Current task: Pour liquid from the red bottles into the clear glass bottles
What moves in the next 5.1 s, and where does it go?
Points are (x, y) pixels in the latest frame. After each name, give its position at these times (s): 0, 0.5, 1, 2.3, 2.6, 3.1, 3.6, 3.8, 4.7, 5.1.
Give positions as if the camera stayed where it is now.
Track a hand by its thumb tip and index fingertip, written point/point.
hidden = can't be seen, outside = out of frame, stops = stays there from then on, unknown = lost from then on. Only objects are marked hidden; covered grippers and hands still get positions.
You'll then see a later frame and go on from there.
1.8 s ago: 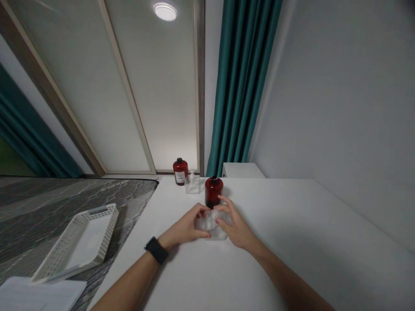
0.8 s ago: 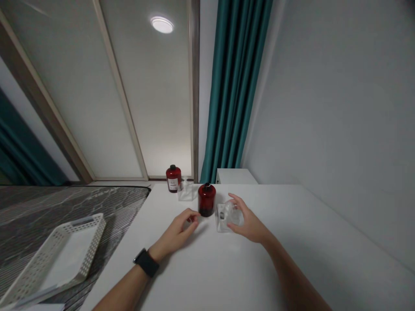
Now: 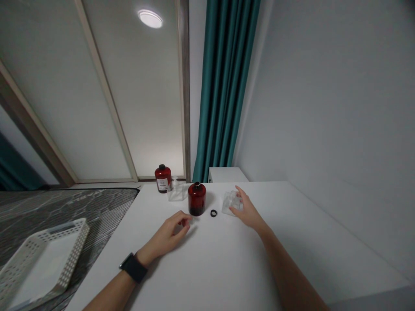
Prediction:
red bottle: (197, 199) (197, 199) (197, 199) (197, 200) (195, 203) (193, 218) (194, 221) (194, 222) (200, 224) (200, 224)
small black bottle cap: (213, 213) (213, 213) (213, 213) (213, 213) (211, 219) (211, 215) (211, 212) (210, 211) (206, 199) (197, 206)
left hand: (189, 224)/(193, 222) (189, 224)/(193, 223) (183, 218)/(187, 216) (202, 200)/(195, 182) (201, 203)/(196, 186) (198, 220)/(192, 199) (192, 224)/(190, 199) (185, 218)/(186, 198) (197, 228)/(195, 209) (199, 228)/(195, 208)
right hand: (231, 207)/(235, 187) (233, 201)/(235, 186) (211, 221)/(202, 209) (217, 221)/(207, 211) (215, 222)/(207, 217) (212, 219)/(207, 216) (212, 212)/(214, 210) (213, 210)/(215, 211) (210, 203)/(209, 200) (203, 209)/(200, 207)

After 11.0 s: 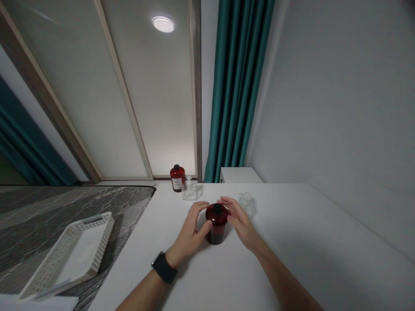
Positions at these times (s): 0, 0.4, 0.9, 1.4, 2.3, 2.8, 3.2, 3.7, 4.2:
left hand: (210, 220)/(211, 208) (214, 212)/(215, 206) (220, 208)/(218, 207) (222, 208)/(214, 209) (221, 212)/(214, 211) (204, 208)/(206, 209) (207, 215)/(210, 212) (222, 210)/(210, 213) (220, 212)/(211, 214)
right hand: (226, 215)/(221, 199) (218, 226)/(218, 199) (217, 227)/(215, 201) (217, 227)/(216, 202) (216, 229)/(215, 205) (218, 228)/(214, 205) (211, 234)/(215, 203) (211, 233)/(214, 205) (210, 234)/(212, 208)

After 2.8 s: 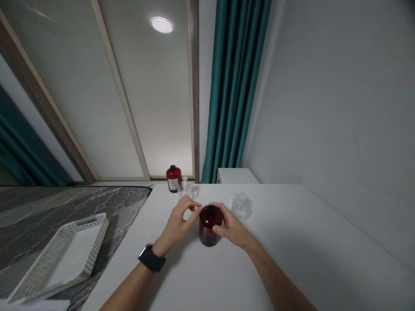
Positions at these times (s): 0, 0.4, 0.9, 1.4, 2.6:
left hand: (199, 209)/(201, 210) (202, 216)/(204, 213) (217, 211)/(205, 214) (215, 213)/(206, 215) (207, 230)/(206, 205)
right hand: (212, 229)/(209, 206) (206, 235)/(211, 204) (205, 234)/(210, 206) (204, 235)/(208, 209) (211, 228)/(212, 207)

